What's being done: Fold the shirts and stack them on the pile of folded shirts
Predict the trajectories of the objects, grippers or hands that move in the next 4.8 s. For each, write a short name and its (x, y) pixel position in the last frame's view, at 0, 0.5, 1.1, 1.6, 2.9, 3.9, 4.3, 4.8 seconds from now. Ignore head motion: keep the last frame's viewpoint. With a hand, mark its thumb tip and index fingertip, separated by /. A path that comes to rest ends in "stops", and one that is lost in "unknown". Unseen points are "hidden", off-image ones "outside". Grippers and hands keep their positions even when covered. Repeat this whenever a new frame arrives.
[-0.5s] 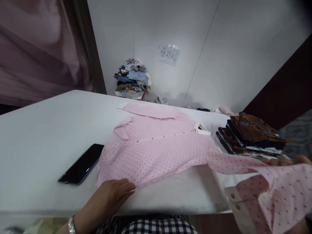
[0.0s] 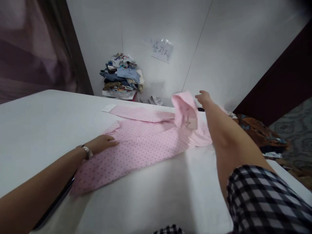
pink polka-dot shirt: (146, 143) (144, 142) (150, 141) (150, 146) (157, 144) (161, 140) (160, 143) (161, 145)
left hand: (123, 134)/(118, 140) (100, 144)/(94, 147) (98, 147)/(94, 143) (100, 142)/(99, 144) (161, 128)/(155, 129) (167, 95)/(166, 91) (131, 124)/(136, 121) (113, 151)/(116, 152)
right hand: (193, 95)/(194, 92) (202, 137)/(203, 135) (208, 139)/(208, 142) unknown

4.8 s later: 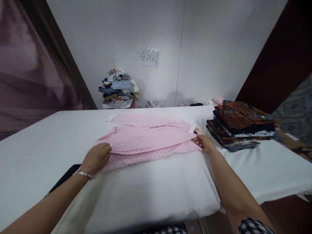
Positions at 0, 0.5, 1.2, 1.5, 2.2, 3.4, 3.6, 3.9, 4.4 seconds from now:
pink polka-dot shirt: (151, 142) (152, 142) (147, 139) (147, 145) (148, 147) (147, 153) (147, 154) (150, 154) (148, 151)
left hand: (108, 152)/(111, 153) (107, 162)/(110, 165) (108, 160)/(111, 161) (105, 171)/(107, 173) (107, 134)/(103, 133) (118, 138)/(115, 135) (118, 138)/(116, 135) (118, 138)/(116, 134) (117, 134)/(120, 127)
right hand: (196, 133)/(197, 136) (201, 140)/(204, 143) (195, 147)/(188, 142) (199, 156)/(190, 151) (173, 141)/(171, 140) (160, 144)/(167, 146) (156, 142)/(160, 146) unknown

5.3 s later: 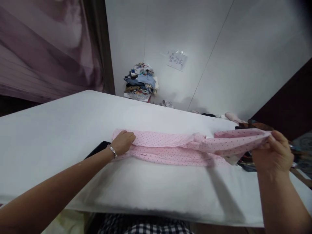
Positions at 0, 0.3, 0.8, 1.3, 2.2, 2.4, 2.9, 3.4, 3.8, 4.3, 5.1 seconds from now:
pink polka-dot shirt: (173, 148) (171, 149) (171, 149) (163, 148) (161, 147) (162, 146) (160, 147) (158, 149) (160, 147) (163, 147) (162, 148)
left hand: (128, 141)/(132, 144) (127, 147)/(130, 150) (154, 134)/(154, 135) (162, 142)/(156, 147) unknown
right hand: (266, 139)/(274, 133) (271, 151)/(279, 144) (231, 118)/(227, 111) (183, 132)/(177, 128) (207, 137)/(205, 137) (204, 136)/(203, 135) (199, 135)/(199, 135) (202, 136)/(199, 132) (203, 138)/(198, 133) (206, 133)/(206, 135) (196, 136)/(195, 131)

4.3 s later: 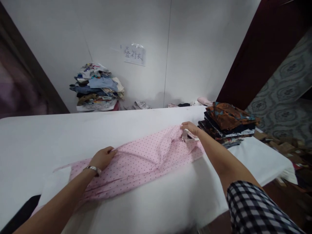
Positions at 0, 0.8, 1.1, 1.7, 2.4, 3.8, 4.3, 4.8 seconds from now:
left hand: (116, 150)/(114, 155) (120, 159)/(117, 150) (117, 164)/(111, 155) (116, 164)/(107, 156) (118, 163)/(108, 155) stops
right hand: (181, 129)/(181, 130) (171, 136)/(169, 130) (162, 152)/(162, 143) (171, 141)/(174, 135) (184, 137)/(182, 135) unknown

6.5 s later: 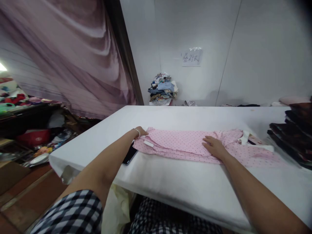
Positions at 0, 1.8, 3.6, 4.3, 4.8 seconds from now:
pink polka-dot shirt: (193, 145) (184, 143) (186, 143) (181, 143) (183, 145)
right hand: (203, 143)/(202, 140) (193, 148)/(192, 141) (175, 137)/(179, 134) (154, 150)/(153, 143) (156, 151)/(154, 139)

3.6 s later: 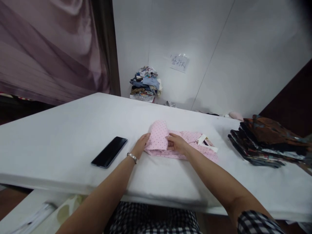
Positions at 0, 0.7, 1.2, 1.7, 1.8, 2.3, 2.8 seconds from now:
pink polka-dot shirt: (175, 143) (174, 143) (173, 145) (173, 144) (173, 144) (187, 142) (184, 141)
right hand: (166, 137)/(168, 134) (146, 150)/(143, 142) (147, 150)/(144, 138) (140, 156)/(140, 146) (141, 157)/(139, 150) (194, 135)/(185, 137) (185, 143)/(184, 135)

